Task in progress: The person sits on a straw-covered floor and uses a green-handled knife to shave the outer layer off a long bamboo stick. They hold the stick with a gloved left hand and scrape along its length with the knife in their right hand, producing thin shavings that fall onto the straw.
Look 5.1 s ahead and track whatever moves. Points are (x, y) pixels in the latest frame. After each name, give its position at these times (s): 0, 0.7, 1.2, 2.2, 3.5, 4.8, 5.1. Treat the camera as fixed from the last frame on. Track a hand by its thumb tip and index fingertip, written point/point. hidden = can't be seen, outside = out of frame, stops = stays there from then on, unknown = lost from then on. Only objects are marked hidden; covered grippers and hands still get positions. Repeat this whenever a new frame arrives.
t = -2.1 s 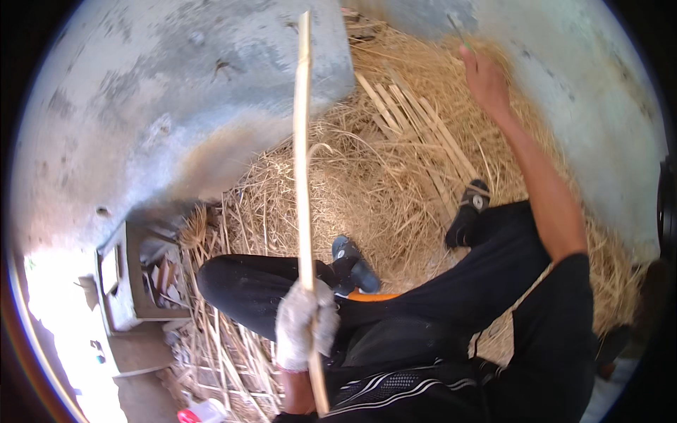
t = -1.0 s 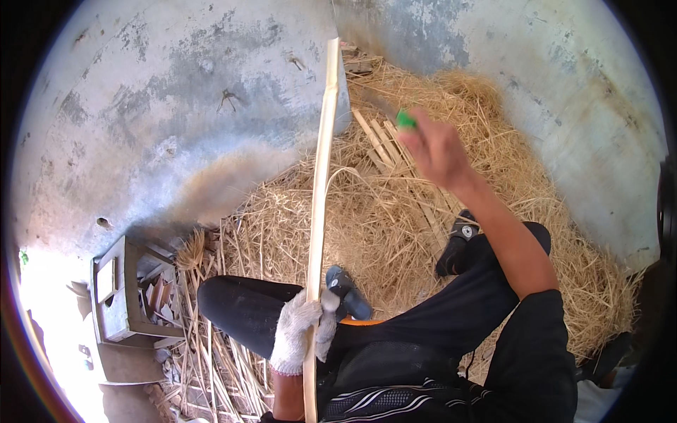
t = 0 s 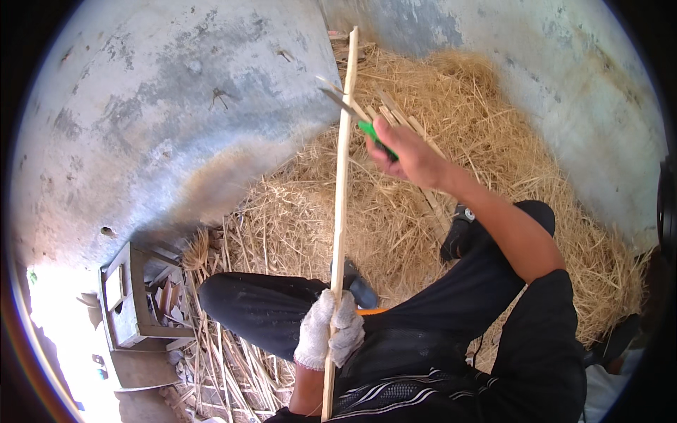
long bamboo stick: (340, 217) (370, 216) (281, 173) (320, 194) (324, 200) (322, 224) (310, 223)
green-handled knife: (363, 125) (487, 53) (343, 185) (332, 256) (353, 178) (341, 212) (325, 262)
left hand: (321, 291)/(337, 322) (339, 328)/(348, 357) (285, 253)/(305, 254) (311, 278)/(336, 299) (319, 281)/(338, 286) (309, 288)/(337, 309) (296, 285)/(324, 300)
right hand: (374, 125)/(388, 163) (477, 56)/(478, 77) (348, 206)/(360, 188) (337, 274)/(361, 248) (352, 191)/(371, 181) (347, 224)/(368, 215) (332, 274)/(353, 247)

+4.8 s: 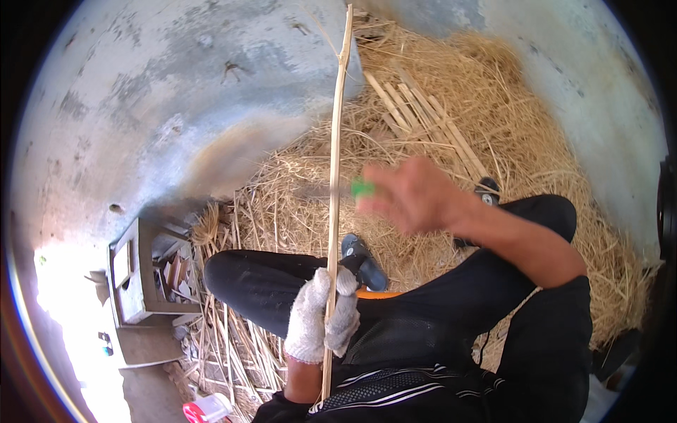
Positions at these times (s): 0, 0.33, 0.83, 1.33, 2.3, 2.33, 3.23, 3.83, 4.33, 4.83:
long bamboo stick: (334, 201) (321, 199) (312, 197) (356, 205) (330, 195) (332, 194) (336, 199) (365, 209) (345, 197) (345, 200)
green-handled knife: (354, 189) (335, 242) (340, 234) (376, 104) (341, 209) (343, 206) (363, 175) (403, 69) (371, 154) (365, 133)
left hand: (317, 269)/(345, 294) (303, 266)/(332, 284) (300, 256)/(321, 288) (326, 278)/(343, 318) (312, 278)/(334, 314) (313, 279)/(335, 316) (327, 291)/(345, 307) (337, 312)/(351, 336) (328, 306)/(345, 327) (328, 315)/(343, 336)
right hand: (360, 203)/(384, 194) (342, 255)/(366, 227) (349, 242)/(371, 220) (372, 130)/(391, 146) (348, 198)/(378, 193) (350, 180)/(380, 180) (374, 172)/(391, 170) (398, 89)/(410, 107) (376, 173)/(398, 156) (368, 150)/(390, 142)

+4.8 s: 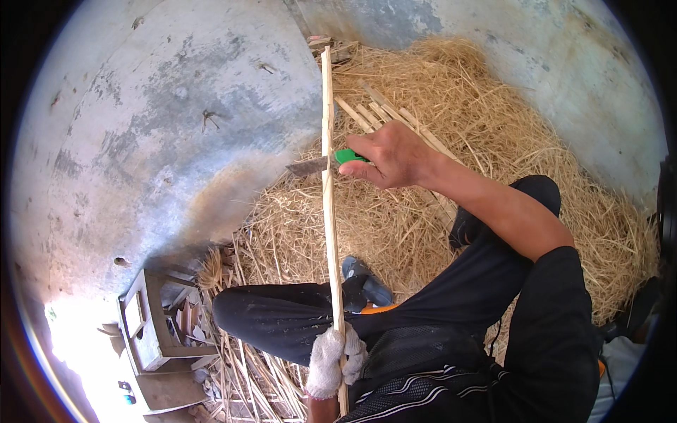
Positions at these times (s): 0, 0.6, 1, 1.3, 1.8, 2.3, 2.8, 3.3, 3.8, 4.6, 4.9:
long bamboo stick: (330, 222) (308, 220) (304, 211) (304, 220) (306, 221) (304, 212) (314, 213) (338, 224) (319, 212) (331, 214) (308, 218)
green-handled knife: (337, 158) (341, 193) (337, 253) (335, 171) (327, 253) (331, 214) (322, 228) (344, 103) (329, 226) (391, 47) (328, 273)
left hand: (331, 330)/(349, 349) (304, 312)/(337, 332) (298, 300)/(325, 332) (298, 303)/(328, 334) (303, 300)/(330, 325) (302, 300)/(329, 329) (308, 299)/(336, 329) (324, 311)/(350, 340) (320, 303)/(342, 323) (328, 320)/(351, 340) (316, 305)/(337, 314)
right hand: (342, 173)/(363, 161) (350, 205)/(365, 195) (345, 269)/(360, 239) (336, 187)/(360, 183) (333, 264)/(353, 241) (340, 213)/(356, 203) (327, 221)/(360, 209) (345, 120)/(377, 135) (336, 226)/(358, 206) (389, 59)/(409, 89) (338, 276)/(358, 248)

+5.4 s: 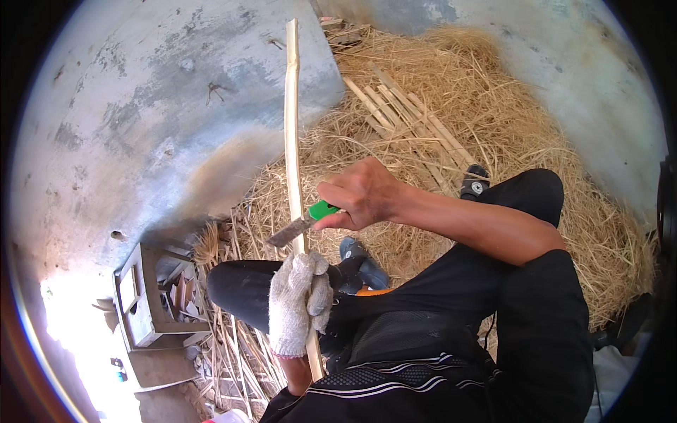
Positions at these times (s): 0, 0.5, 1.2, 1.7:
long bamboo stick: (295, 196) (290, 181) (292, 168) (295, 164)
green-handled knife: (312, 215) (326, 218) (325, 218) hidden
left hand: (300, 256)/(319, 269) (308, 262)/(315, 244) (307, 256)/(323, 254) (331, 264)/(340, 266)
right hand: (316, 224)/(348, 199) (332, 229)/(356, 197) (325, 237)/(347, 205) (357, 82)/(378, 97)

